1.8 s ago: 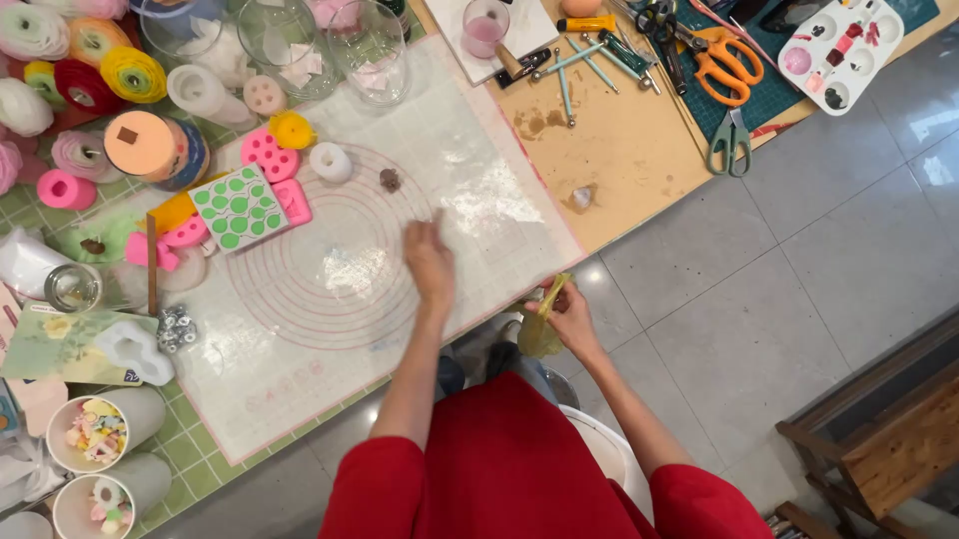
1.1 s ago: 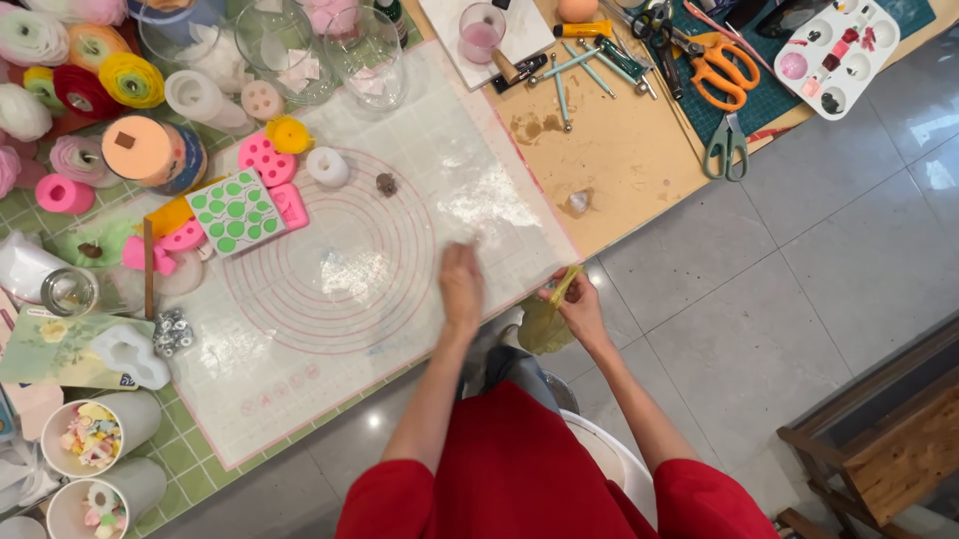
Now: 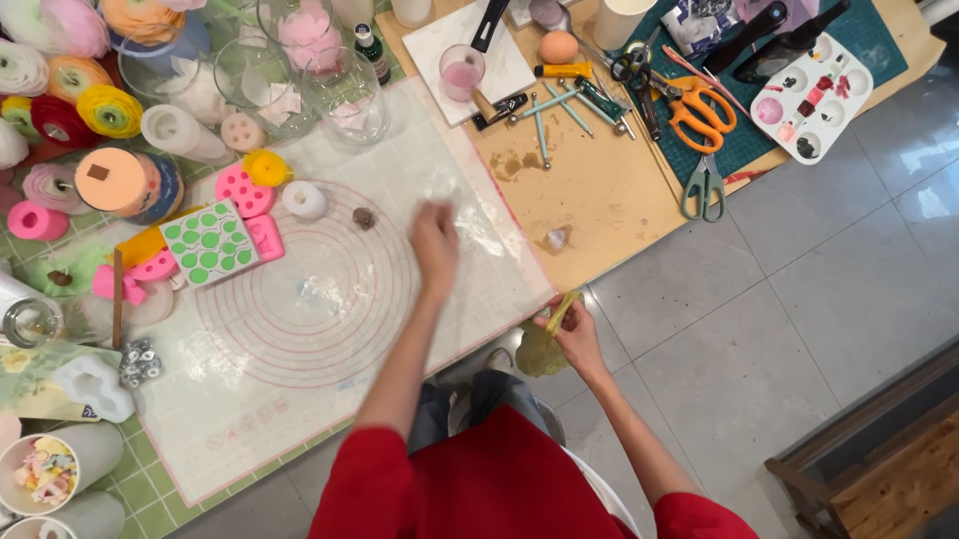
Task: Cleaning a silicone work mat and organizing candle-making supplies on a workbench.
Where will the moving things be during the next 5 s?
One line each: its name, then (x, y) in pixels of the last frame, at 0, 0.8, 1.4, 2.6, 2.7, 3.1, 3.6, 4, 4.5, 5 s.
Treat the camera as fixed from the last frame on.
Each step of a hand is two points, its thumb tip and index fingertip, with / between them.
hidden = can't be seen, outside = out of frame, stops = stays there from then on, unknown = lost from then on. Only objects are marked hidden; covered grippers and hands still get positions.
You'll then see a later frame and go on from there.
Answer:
yellow plastic trash bag: (544, 343) (544, 334) (545, 337) (517, 362) (504, 371) (448, 415) (436, 427) (419, 436) (414, 443) (424, 443)
small wooden scraper stick: (450, 204) (444, 166) (506, 261) (336, 297) (255, 307) (296, 329) (418, 389) (263, 415) (284, 428) (188, 482)
left hand: (445, 215)/(448, 210) (438, 186)/(446, 173) (500, 267)/(506, 263) (330, 308)/(332, 308) (252, 323)/(250, 314) (287, 349)/(292, 333) (412, 407)/(420, 389) (275, 433)/(263, 413) (295, 443)/(288, 430) (196, 502)/(186, 491)
right hand: (538, 319)/(549, 305) (538, 313)/(551, 298) (541, 314)/(553, 299) (511, 347)/(516, 330) (497, 356)/(500, 336) (441, 404)/(448, 374) (420, 414)/(432, 383) (406, 420)/(417, 391) (405, 424)/(416, 396) (416, 419)/(424, 391)

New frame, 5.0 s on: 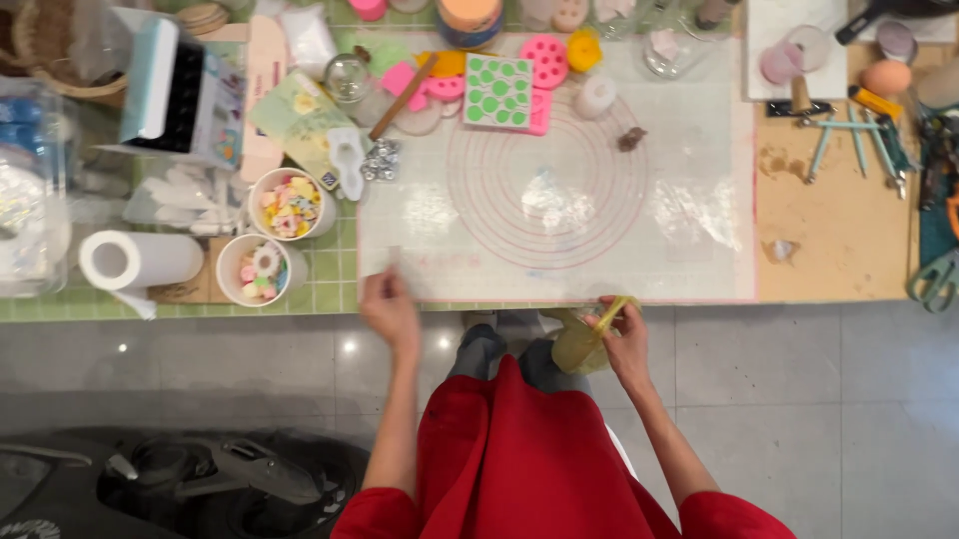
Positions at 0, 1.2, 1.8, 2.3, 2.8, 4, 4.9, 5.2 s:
small wooden scraper stick: (394, 259) (446, 240) (415, 179) (507, 241) (596, 299) (467, 213) (521, 199) (539, 194)
left hand: (392, 278)/(390, 265) (448, 263)/(451, 266) (415, 193)/(414, 186) (484, 220)/(483, 228) (576, 298)/(579, 297) (464, 223)/(458, 219) (534, 239)/(541, 235) (517, 220)/(537, 196)
right hand: (588, 318)/(602, 300) (578, 313)/(591, 294) (588, 309)/(602, 284) (594, 308)/(612, 285) (600, 308)/(617, 287) (605, 307)/(620, 286) stops

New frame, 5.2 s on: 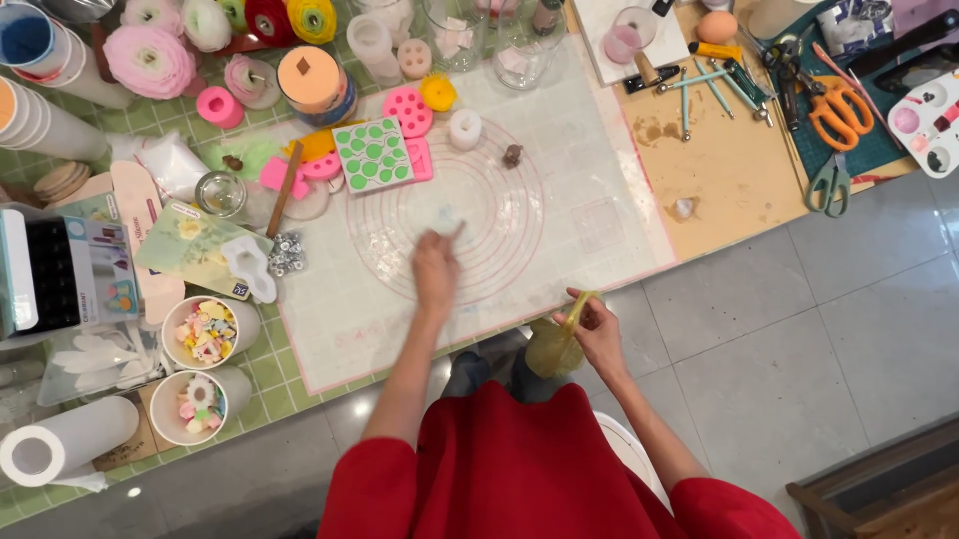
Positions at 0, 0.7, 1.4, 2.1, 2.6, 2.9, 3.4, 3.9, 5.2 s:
yellow plastic trash bag: (554, 343) (571, 342) (600, 326) (621, 311) (622, 305) (628, 305) (630, 312) (671, 320) (881, 271)
small wooden scraper stick: (457, 231) (567, 306) (537, 228) (575, 170) (577, 218) (582, 224) (631, 280) hidden hidden
left hand: (444, 261)/(456, 233) (538, 310)/(546, 306) (532, 244)/(539, 240) (560, 187)/(564, 192) (558, 235)/(563, 235) (572, 242)/(579, 235) (624, 301)/(632, 298) (653, 321)/(684, 316) (864, 225)/(853, 232)
right hand: (556, 317)/(567, 291) (571, 311)/(587, 284) (610, 294)/(627, 271) (629, 283)/(644, 260) (630, 275)/(645, 253) (635, 276)/(649, 253) (636, 285)/(649, 261) (697, 323)/(714, 292) (954, 294)/(939, 298)

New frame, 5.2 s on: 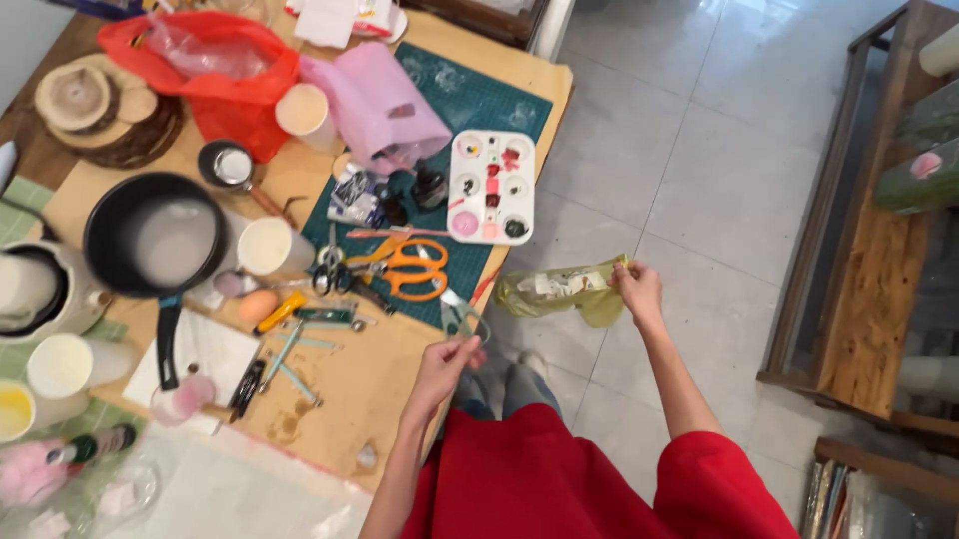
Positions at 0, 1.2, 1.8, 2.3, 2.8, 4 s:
yellow plastic trash bag: (563, 290) (564, 37) (539, 28) stops
white and red wet wipes pack: (345, 18) (345, 18) (345, 18) (345, 18) (373, 23) (284, 68)
left hand: (473, 344)/(476, 351) (514, 165)/(525, 177) (664, 37)/(651, 12) (536, 49)/(552, 26) (387, 120)/(352, 113) (322, 322)/(308, 297)
right hand: (618, 263)/(616, 270) outside (712, 20)/(694, 21) (628, 30)/(609, 22) outside (291, 68)/(294, 56)

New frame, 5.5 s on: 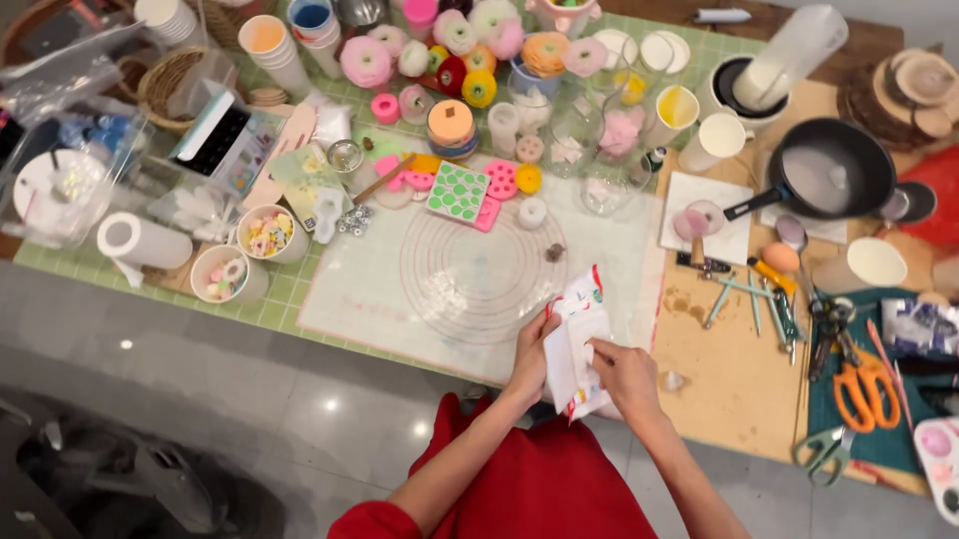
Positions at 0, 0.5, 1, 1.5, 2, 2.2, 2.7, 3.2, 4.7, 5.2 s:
white and red wet wipes pack: (578, 344) (582, 346) (638, 366) (703, 382) (714, 384) (711, 386) (716, 378) (724, 357) (769, 353) (763, 369)
left hand: (558, 314)/(570, 304) (575, 317)/(589, 312) (619, 327)/(631, 320) (663, 341)/(673, 333) (668, 341)/(677, 337) (666, 342)/(675, 334) (662, 334)/(669, 325) (649, 331)/(656, 328) (722, 364)/(729, 352) (701, 380)/(701, 376)
right hand: (590, 356)/(586, 345) (598, 364)/(599, 354) (641, 372)/(642, 363) (690, 391)/(691, 382) (698, 388)/(695, 377) (702, 392)/(696, 377) (702, 380)/(707, 379) (730, 365)/(726, 365) (731, 381)/(716, 377) (717, 392)/(732, 376)

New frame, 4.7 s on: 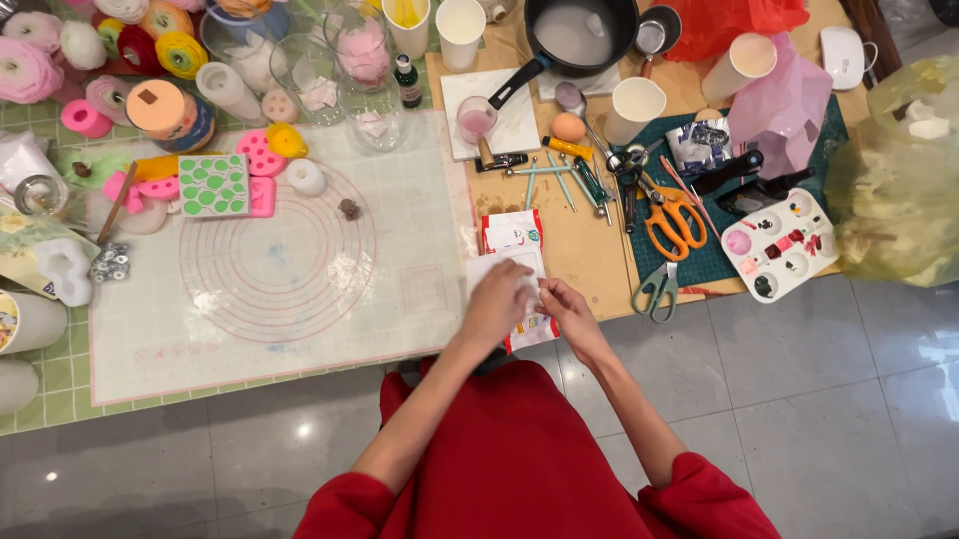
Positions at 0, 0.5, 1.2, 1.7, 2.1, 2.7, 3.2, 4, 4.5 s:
white and red wet wipes pack: (515, 280) (526, 292) (524, 312) (535, 313) (535, 313) (535, 313) (535, 313) (479, 343) (256, 444)
white wet wipe: hidden (532, 298) (535, 274) (549, 259) (540, 280) (547, 255) (611, 281) hidden hidden
left hand: (522, 284)/(524, 270) (524, 299)/(524, 294) (510, 259)/(513, 264) (534, 267)/(526, 262) (532, 253)/(530, 258) (510, 259)/(502, 269) (445, 243)/(433, 244) (494, 278)/(488, 270) (348, 308)/(356, 315)
right hand: (545, 290)/(535, 290) (533, 308)/(542, 286) (554, 276)/(539, 266) (554, 269)/(546, 249) (561, 273)/(556, 272) (588, 256)/(572, 248) (624, 279)/(618, 262) (541, 331)/(530, 310) (426, 341)/(421, 318)

